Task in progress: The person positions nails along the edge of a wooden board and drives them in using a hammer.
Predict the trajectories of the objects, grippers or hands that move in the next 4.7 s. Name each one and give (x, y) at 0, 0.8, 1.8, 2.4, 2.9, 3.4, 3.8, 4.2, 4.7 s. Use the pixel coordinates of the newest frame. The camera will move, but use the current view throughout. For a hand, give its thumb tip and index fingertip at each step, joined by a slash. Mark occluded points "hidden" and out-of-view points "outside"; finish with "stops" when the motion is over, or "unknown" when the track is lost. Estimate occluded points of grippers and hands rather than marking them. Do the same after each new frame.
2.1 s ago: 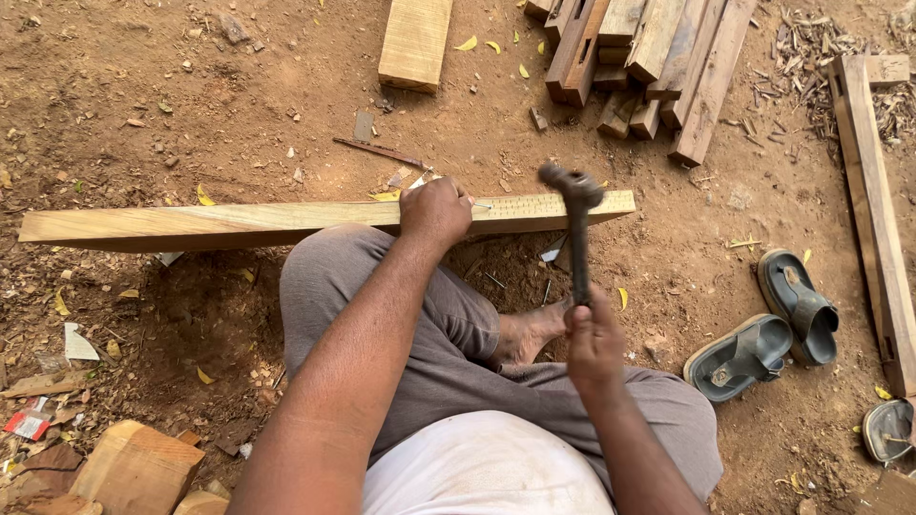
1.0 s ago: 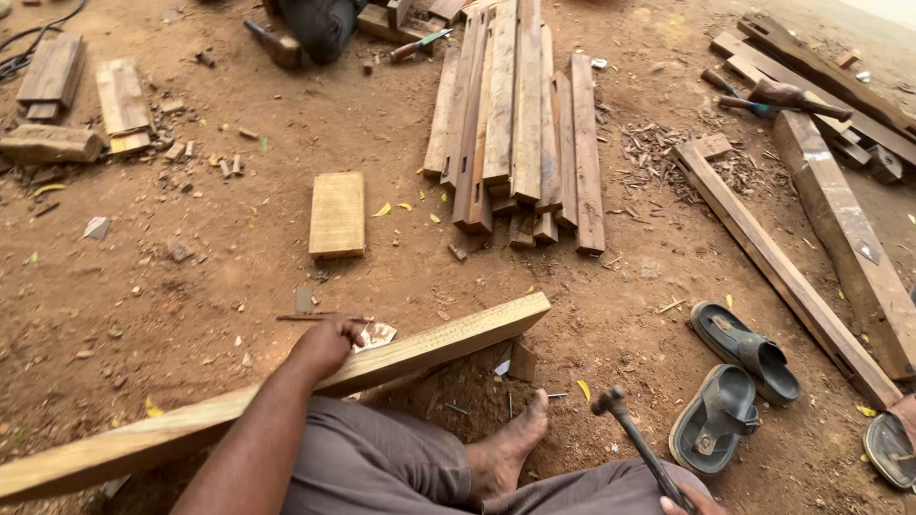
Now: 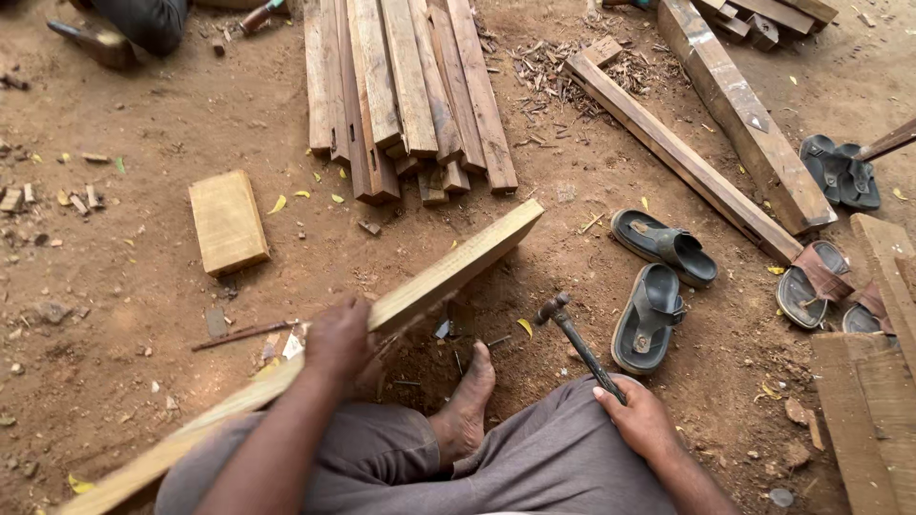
long pale wooden board: (322, 363) (317, 326) (332, 332) (338, 324) (333, 333) (332, 338) (332, 336) (327, 337) (318, 340)
dark ball-peen hammer: (581, 348) (579, 336) (525, 291) (487, 303) (508, 304) (491, 294) (490, 282) (485, 262) (470, 276)
steel nail: hidden hidden (346, 287) (357, 275) (427, 272) (427, 278) (423, 273) (412, 264) (411, 270)
left hand: (380, 338)/(363, 315) (279, 359)/(276, 334) (337, 296)/(340, 286) (358, 287)/(356, 286) (420, 277)/(414, 276) (418, 281)/(414, 284) (415, 279)/(411, 281) (402, 274)/(401, 276) (404, 281)/(401, 281)
right hand: (596, 390)/(601, 381) (591, 376)/(597, 373) (543, 351)/(538, 333) (513, 363)/(502, 356) (534, 364)/(523, 351) (521, 353)/(515, 336) (519, 345)/(512, 332) (515, 325)/(506, 312) (505, 344)/(497, 324)

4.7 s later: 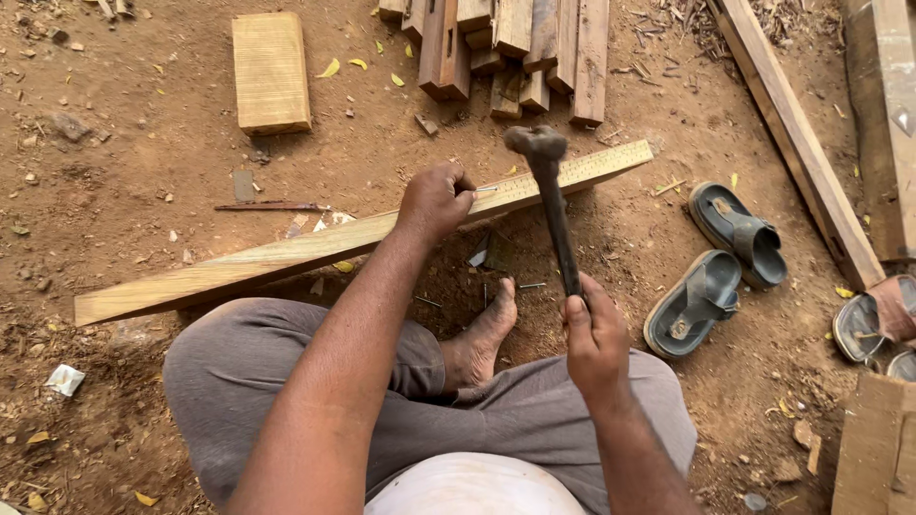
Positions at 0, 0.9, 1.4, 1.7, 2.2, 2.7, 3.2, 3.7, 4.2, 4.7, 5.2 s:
long pale wooden board: (369, 237) (365, 243) (360, 241) (365, 238) (367, 242) (369, 234) (377, 237) (377, 237) (394, 229) (368, 234) (378, 231)
dark ball-peen hammer: (555, 217) (585, 243) (537, 241) (594, 224) (555, 232) (530, 232) (565, 247) (552, 239) (562, 229) (612, 237) (524, 224)
steel nail: (485, 190) (492, 205) (484, 202) (483, 197) (478, 195) (475, 199) (483, 199) (478, 212) (473, 201) (468, 187) (469, 190)
left hand: (475, 200)/(471, 200) (479, 204)/(474, 205) (471, 207)/(468, 206) (472, 200)/(467, 201) (463, 199)/(459, 200) (465, 203)/(458, 204) (470, 202)/(461, 205) (468, 208)/(459, 208) (462, 204)/(455, 203) (457, 186)/(450, 186) (459, 195)/(451, 198)
right hand: (573, 303)/(568, 278) (576, 317)/(574, 295) (562, 306)/(557, 289) (582, 307)/(578, 284) (564, 301)/(560, 282) (560, 297)/(552, 284) (570, 324)/(565, 304) (565, 313)/(557, 296) (566, 311)/(561, 289) (595, 308)/(587, 284) (544, 273)/(537, 259)

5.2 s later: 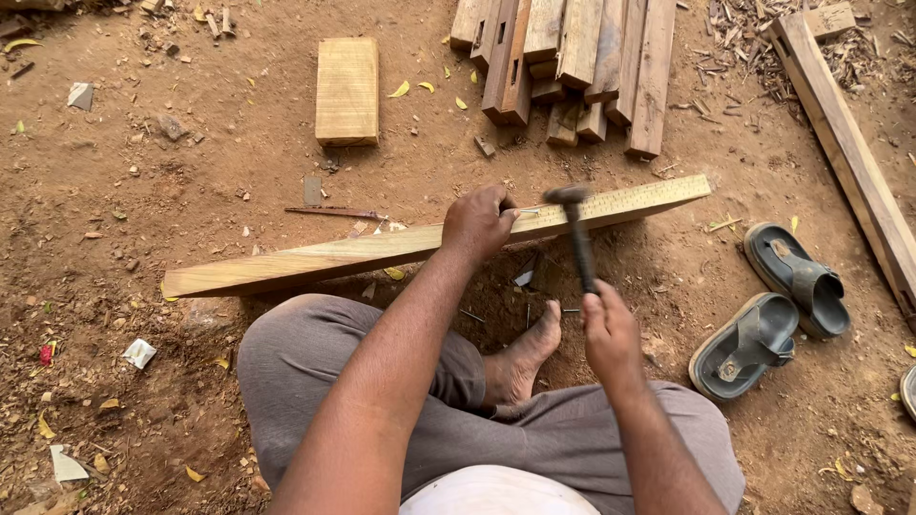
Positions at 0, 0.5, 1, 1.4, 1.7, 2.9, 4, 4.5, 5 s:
dark ball-peen hammer: (580, 246) (576, 246) (625, 229) (562, 267) (567, 266) (595, 271) (615, 241) (628, 262) (587, 256)
steel nail: (527, 210) (524, 209) (524, 212) (518, 223) (519, 222) (517, 210) (514, 221) stops
left hand: (517, 214)/(508, 216) (512, 212)/(505, 212) (511, 214)/(505, 215) (508, 221)/(506, 219) (509, 223)/(503, 221) (505, 211)/(492, 212) (509, 225)/(500, 224) stops
right hand: (597, 295)/(590, 282) (593, 298)/(591, 278) (617, 296)/(613, 272) (573, 315)/(571, 299) (572, 314)/(569, 302) (596, 326)/(593, 312) (608, 305)/(602, 281) (610, 321)/(604, 296) (584, 309)/(583, 287)

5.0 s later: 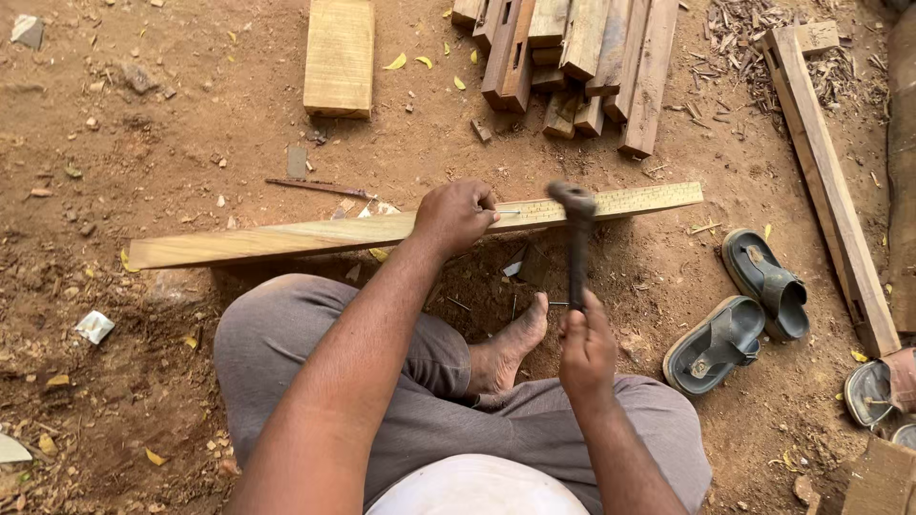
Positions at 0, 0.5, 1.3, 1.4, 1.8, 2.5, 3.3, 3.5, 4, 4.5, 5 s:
dark ball-peen hammer: (578, 252) (551, 240) (553, 251) (595, 241) (577, 238) (589, 240) (610, 239) (572, 236) (623, 222) (615, 229) (605, 228)
steel nail: (507, 213) (503, 206) (502, 214) (505, 215) (499, 209) (497, 202) (494, 212) (492, 211) (485, 200) (486, 200) (477, 203)
left hand: (500, 215)/(489, 214) (495, 209)/(487, 208) (497, 218)/(487, 214) (491, 215)/(486, 207) (486, 212)/(482, 205) (486, 205)/(479, 203) (484, 210)/(473, 206) (483, 209)/(473, 202) (474, 202)/(466, 194) (475, 205)/(467, 201) (465, 202)/(458, 201)
right hand: (572, 306)/(571, 283) (577, 291)/(569, 274) (582, 307)/(579, 285) (597, 302)/(587, 281) (581, 297)/(573, 278) (584, 287)/(578, 265) (591, 295)/(586, 269) (581, 297)/(574, 277) (610, 296)/(597, 276) (600, 298)/(597, 267) (587, 288)/(589, 257)

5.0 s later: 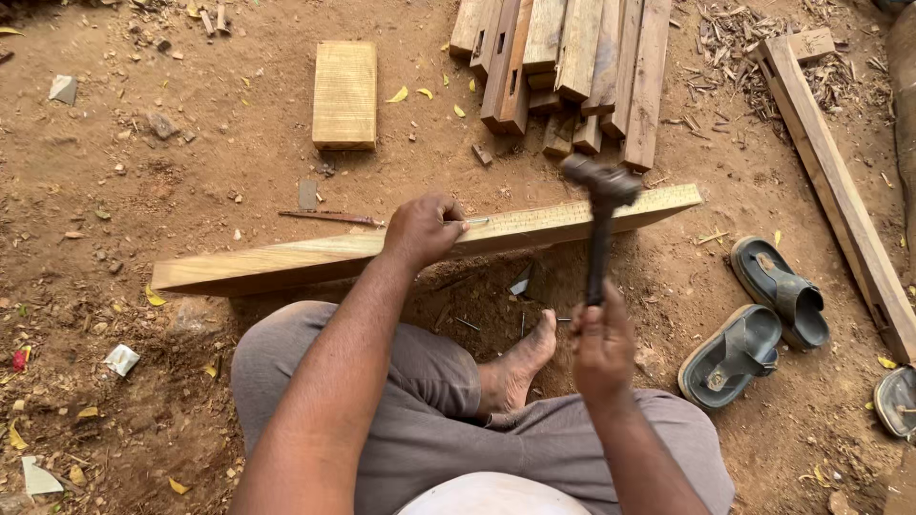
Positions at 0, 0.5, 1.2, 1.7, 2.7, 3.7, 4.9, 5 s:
long pale wooden board: (426, 243) (424, 242) (418, 243) (432, 254) (515, 249) (519, 249) (575, 251) (553, 255)
dark ball-peen hammer: (598, 240) (543, 254) (527, 262) (527, 260) (583, 263) (597, 258) (594, 269) (599, 267)
steel nail: (475, 223) (480, 228) (472, 215) (411, 180) hidden hidden (498, 236) (505, 240)
left hand: (463, 223)/(456, 223) (469, 232)/(461, 223) (462, 222)/(455, 221) (407, 174)/(404, 175) (443, 261)/(447, 253) (447, 210)/(459, 199) (488, 241)/(472, 243) (492, 248)/(477, 249)
right hand: (585, 300)/(585, 269) (552, 316)/(561, 287) (546, 320)/(546, 304) (537, 305)/(538, 290) (572, 310)/(567, 301) (586, 300)/(577, 293) (592, 323)/(580, 322) (597, 324)/(586, 319)

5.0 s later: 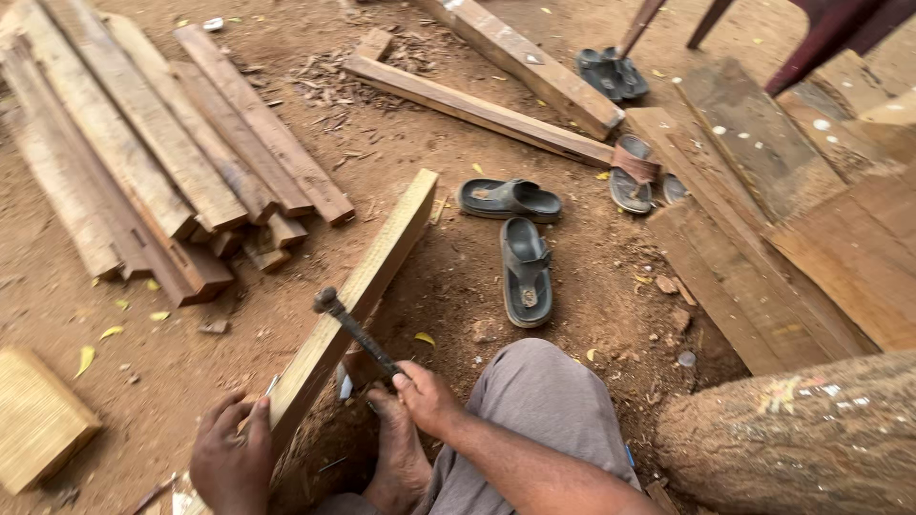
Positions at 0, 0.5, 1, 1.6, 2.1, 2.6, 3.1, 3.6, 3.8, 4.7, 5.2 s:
long pale wooden board: (311, 365) (266, 396) (272, 378) (271, 366) (267, 380) (260, 388) (256, 390) (255, 390) (263, 390) (257, 398) (254, 394)
dark ball-peen hammer: (358, 335) (365, 322) (376, 312) (386, 333) (366, 324) (367, 336) (359, 360) (347, 342) (356, 310) (365, 327) (367, 327)
steel nail: (270, 386) (276, 376) (282, 374) (269, 365) (279, 370) (281, 370) (283, 376) (272, 369) (275, 369) (273, 375) (274, 382)
left hand: (262, 406)/(254, 418) (269, 389)/(256, 394) (274, 387)/(266, 390) (266, 377)/(255, 378) (270, 381)/(264, 392) (274, 382)/(267, 391) (275, 386)/(271, 388) (269, 382)/(265, 385) (270, 383)/(265, 388) (265, 387)/(259, 388) (269, 393)/(261, 396)
right hand: (395, 376)/(389, 377) (395, 365)/(388, 359) (416, 354)/(411, 341) (432, 377)/(421, 357) (411, 385)/(398, 356) (413, 389)/(399, 361) (415, 397)/(403, 369) (402, 388)/(388, 366) (404, 377)/(389, 346) (414, 381)/(399, 356) (416, 395)/(399, 367)

